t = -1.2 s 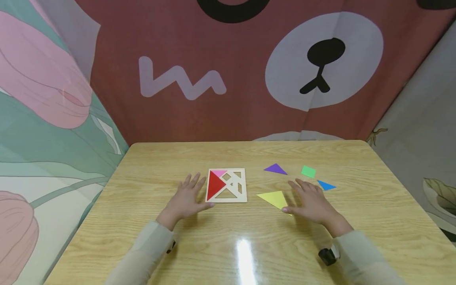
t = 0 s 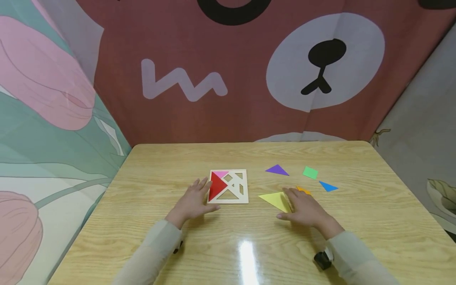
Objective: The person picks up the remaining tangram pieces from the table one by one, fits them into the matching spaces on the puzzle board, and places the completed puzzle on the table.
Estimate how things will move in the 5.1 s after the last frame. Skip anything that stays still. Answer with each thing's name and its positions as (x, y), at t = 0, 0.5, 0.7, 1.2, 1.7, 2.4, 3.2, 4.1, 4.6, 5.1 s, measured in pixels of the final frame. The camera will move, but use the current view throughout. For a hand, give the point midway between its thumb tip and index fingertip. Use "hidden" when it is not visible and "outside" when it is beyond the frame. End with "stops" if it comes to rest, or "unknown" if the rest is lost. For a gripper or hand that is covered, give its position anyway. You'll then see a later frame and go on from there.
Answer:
right hand: (282, 202) (281, 204) (281, 204) (281, 203) (282, 202) (283, 201) (282, 200) (285, 196) (285, 193) (279, 192)

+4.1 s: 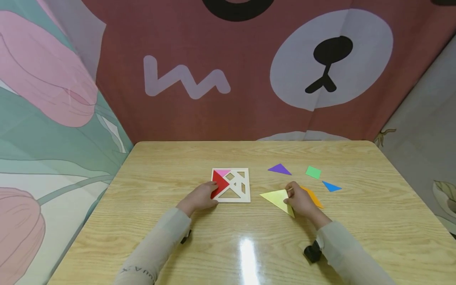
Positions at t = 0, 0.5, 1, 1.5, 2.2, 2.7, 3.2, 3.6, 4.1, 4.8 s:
large yellow triangle tangram piece: (279, 199) (279, 198) (273, 197) (268, 197) (261, 197) (258, 197) (254, 195) (250, 194) (248, 195) (244, 195)
right hand: (288, 196) (287, 193) (281, 191) (276, 191) (269, 192) (266, 191) (260, 188) (257, 188) (253, 188) (248, 187)

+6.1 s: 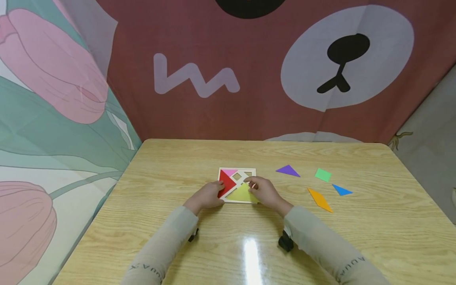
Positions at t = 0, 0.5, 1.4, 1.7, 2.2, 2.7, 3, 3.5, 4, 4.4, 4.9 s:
large yellow triangle tangram piece: (244, 195) (241, 195) (240, 194) (238, 195) (237, 195) stops
right hand: (248, 186) (247, 186) (244, 186) (243, 187) (241, 186) (240, 187) (240, 187) (239, 190) (239, 192) stops

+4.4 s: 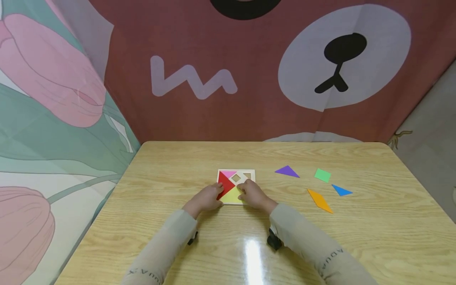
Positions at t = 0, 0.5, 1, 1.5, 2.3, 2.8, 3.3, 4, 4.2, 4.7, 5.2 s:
right hand: (240, 195) (241, 196) (249, 196) (262, 195) (280, 195) (291, 195) (300, 195) (313, 196) (315, 196) (320, 198) (320, 198)

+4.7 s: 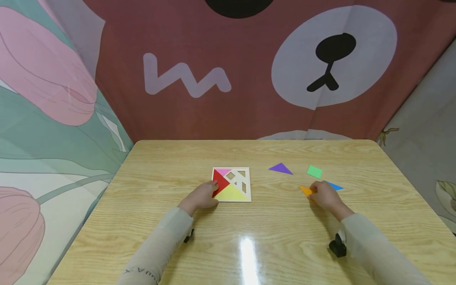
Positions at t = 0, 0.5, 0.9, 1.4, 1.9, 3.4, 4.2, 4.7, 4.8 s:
orange parallelogram tangram piece: (309, 193) (308, 192) (308, 192) (311, 196) (306, 197) (289, 192) (275, 189) (270, 186) (268, 186)
right hand: (312, 194) (312, 194) (312, 194) (312, 194) (307, 192) (294, 187) (281, 185) (275, 184) (274, 183)

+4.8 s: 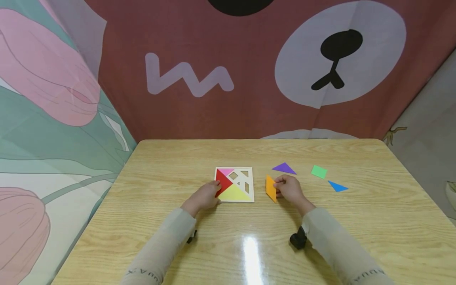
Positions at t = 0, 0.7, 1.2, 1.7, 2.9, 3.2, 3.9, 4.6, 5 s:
orange parallelogram tangram piece: (271, 188) (262, 187) (258, 186) (256, 185) (249, 184) (249, 184) stops
right hand: (277, 184) (268, 183) (264, 181) (261, 181) (255, 180) (254, 180) (253, 182) (251, 184) (251, 185)

